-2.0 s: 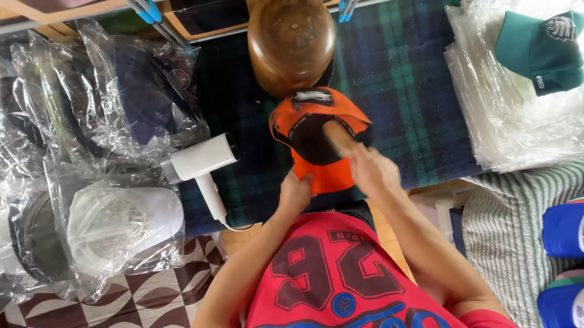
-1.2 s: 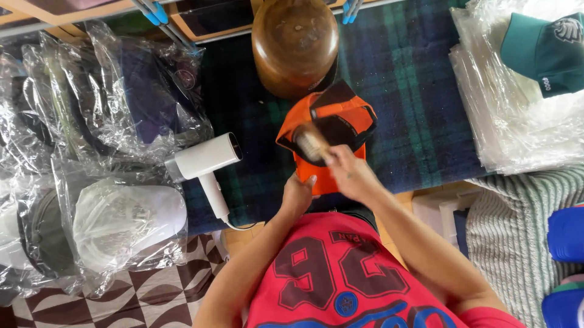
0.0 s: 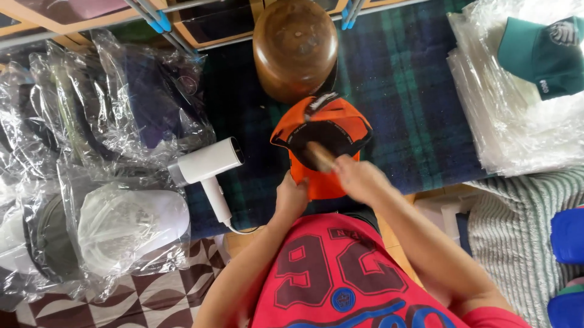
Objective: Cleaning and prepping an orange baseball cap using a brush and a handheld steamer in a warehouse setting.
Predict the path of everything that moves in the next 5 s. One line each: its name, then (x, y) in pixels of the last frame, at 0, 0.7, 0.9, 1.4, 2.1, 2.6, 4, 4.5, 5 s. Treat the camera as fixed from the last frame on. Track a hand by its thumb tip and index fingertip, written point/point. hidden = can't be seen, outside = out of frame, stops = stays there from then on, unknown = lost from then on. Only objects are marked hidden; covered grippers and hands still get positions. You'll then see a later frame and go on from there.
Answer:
orange baseball cap: (321, 145) (327, 144) (331, 142) (318, 140) (324, 135) (319, 134) (315, 136) stops
wooden cleaning brush: (326, 159) (324, 154) (345, 132) (327, 159) (325, 159) (346, 157) hidden (356, 157) (356, 157)
left hand: (304, 178)/(300, 172) (305, 174)/(301, 168) (304, 171)/(296, 161) (288, 149)/(283, 148) (296, 163)/(287, 159) (289, 162)/(283, 160) (290, 166)/(277, 159) (288, 166)/(276, 160) (285, 164)/(277, 160)
right hand: (346, 172)/(345, 169) (341, 173)/(339, 171) (351, 149)/(357, 147) (341, 179)/(336, 169) (331, 178)/(334, 172) (354, 174)/(358, 166) (327, 162)/(327, 158) (317, 158)/(316, 154) (326, 165)/(328, 165)

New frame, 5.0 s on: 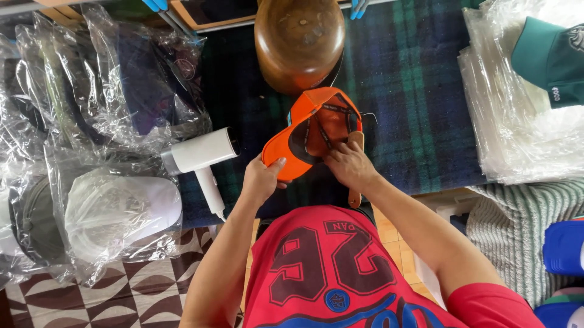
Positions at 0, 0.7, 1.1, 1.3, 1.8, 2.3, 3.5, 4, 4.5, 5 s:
orange baseball cap: (313, 131) (313, 131) (314, 133) (313, 133) (312, 136) (311, 138) (321, 132) (328, 135) (323, 131) (319, 135)
wooden cleaning brush: (356, 155) (387, 169) (382, 161) (332, 164) (328, 163) (338, 138) (322, 154) (360, 132) (318, 167) (359, 144)
left hand: (283, 158)/(275, 153) (283, 161)/(273, 156) (286, 162)/(281, 158) (286, 163)/(281, 159) (289, 166)/(282, 161) (295, 172)/(286, 168) (296, 160)/(281, 149) (293, 164)/(285, 153) (292, 162)/(287, 153) (287, 165)/(281, 153)
right hand: (326, 161)/(328, 161) (366, 182)/(408, 159) (378, 179)/(388, 163) (335, 184)/(344, 169) (337, 176)/(340, 168) (344, 155)/(348, 143) (329, 170)/(335, 166) (360, 147)/(372, 154) (325, 184)/(334, 187) (362, 161)/(374, 168)

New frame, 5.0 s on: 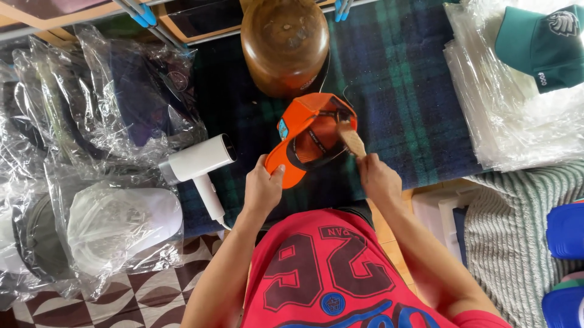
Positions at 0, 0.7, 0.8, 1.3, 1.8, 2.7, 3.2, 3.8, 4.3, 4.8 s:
orange baseball cap: (311, 137) (315, 137) (312, 133) (310, 140) (312, 139) (311, 131) (309, 140) (335, 113) (329, 123) (332, 122)
wooden cleaning brush: (353, 143) (351, 128) (326, 145) (312, 131) (327, 146) (309, 161) (374, 137) (373, 142) (343, 142) (332, 141)
left hand: (282, 168)/(276, 157) (281, 169)/(271, 161) (287, 167)/(279, 159) (295, 174)/(291, 171) (294, 172)/(285, 168) (284, 163)/(277, 152) (284, 123)/(287, 117) (315, 103)/(324, 86) (326, 102)/(328, 101) (330, 101)/(331, 92)
right hand: (357, 160)/(370, 166) (355, 141)/(368, 150) (341, 164)/(342, 162) (321, 150)/(321, 147) (340, 168)/(341, 164) (316, 179)/(322, 174) (375, 156)/(381, 166) (386, 166)/(388, 161) (361, 157)/(362, 141) (334, 153)/(340, 144)

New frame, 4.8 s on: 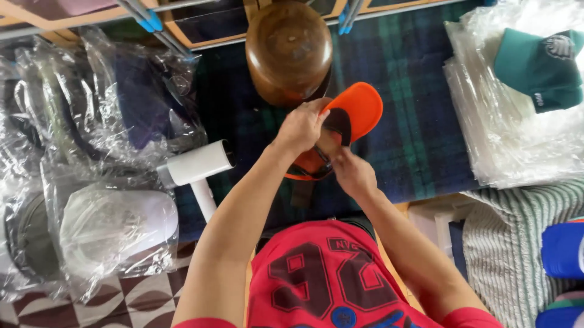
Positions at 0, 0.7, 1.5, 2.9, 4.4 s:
wooden cleaning brush: (331, 149) (308, 181) (328, 157) (345, 140) (339, 137)
right hand: (333, 161)/(340, 153) (318, 191)/(324, 185) (328, 169)/(337, 163) (353, 157)/(355, 143) (342, 155)/(346, 142)

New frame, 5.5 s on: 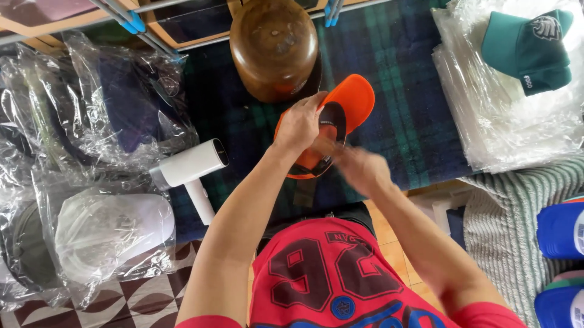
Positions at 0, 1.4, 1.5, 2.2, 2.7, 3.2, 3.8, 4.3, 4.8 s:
orange baseball cap: (327, 126) (322, 120) (319, 119) (324, 120) (324, 122) (321, 122) (323, 119) (326, 120) (307, 118)
wooden cleaning brush: (328, 148) (310, 177) (322, 142) (341, 140) (309, 162) (305, 175) (321, 177) (330, 134) (366, 142)
left hand: (322, 104)/(326, 92) (313, 97)/(316, 84) (312, 97)/(315, 84) (312, 101)/(315, 88) (315, 99)/(318, 86) (314, 96)/(318, 85) (310, 96)/(314, 83) (321, 101)/(324, 89) (271, 129)/(266, 122)
right hand: (336, 161)/(338, 152) (323, 191)/(325, 181) (330, 157)/(330, 146) (348, 160)/(352, 152) (319, 170)/(319, 163) (322, 183)/(321, 179) (335, 190)/(332, 179) (337, 154)/(341, 141) (375, 162)/(379, 153)

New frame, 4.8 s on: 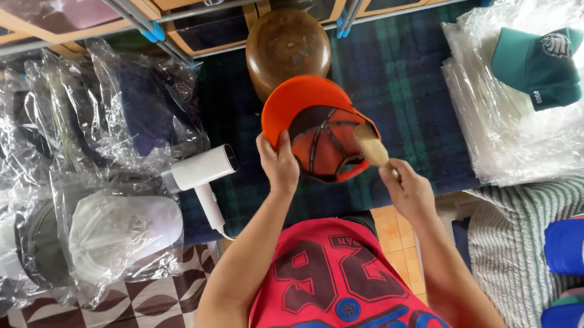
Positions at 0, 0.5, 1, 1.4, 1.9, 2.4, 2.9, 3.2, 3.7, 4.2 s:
orange baseball cap: (318, 127) (313, 138) (315, 147) (313, 148) (331, 150) (316, 145) (324, 149) (322, 146) (328, 144) (330, 147)
wooden cleaning brush: (375, 151) (358, 137) (349, 128) (329, 151) (361, 138) (305, 167) (344, 151) (342, 156) (327, 140) (342, 146)
left hand: (282, 137)/(278, 130) (284, 159)/(266, 138) (280, 169)/(276, 162) (283, 173)/(280, 168) (306, 190)/(296, 180) (311, 177)/(306, 179) (305, 183)/(297, 179) (306, 180)/(299, 175) (306, 180)/(305, 175) (305, 181)/(298, 177)
right hand: (384, 172)/(389, 162) (363, 154)/(371, 142) (354, 148)/(362, 146) (341, 167)/(345, 165) (367, 156)/(372, 155) (318, 185)/(318, 176) (354, 171)/(357, 162) (352, 176)/(357, 172) (337, 161)/(344, 159) (355, 164)/(360, 158)

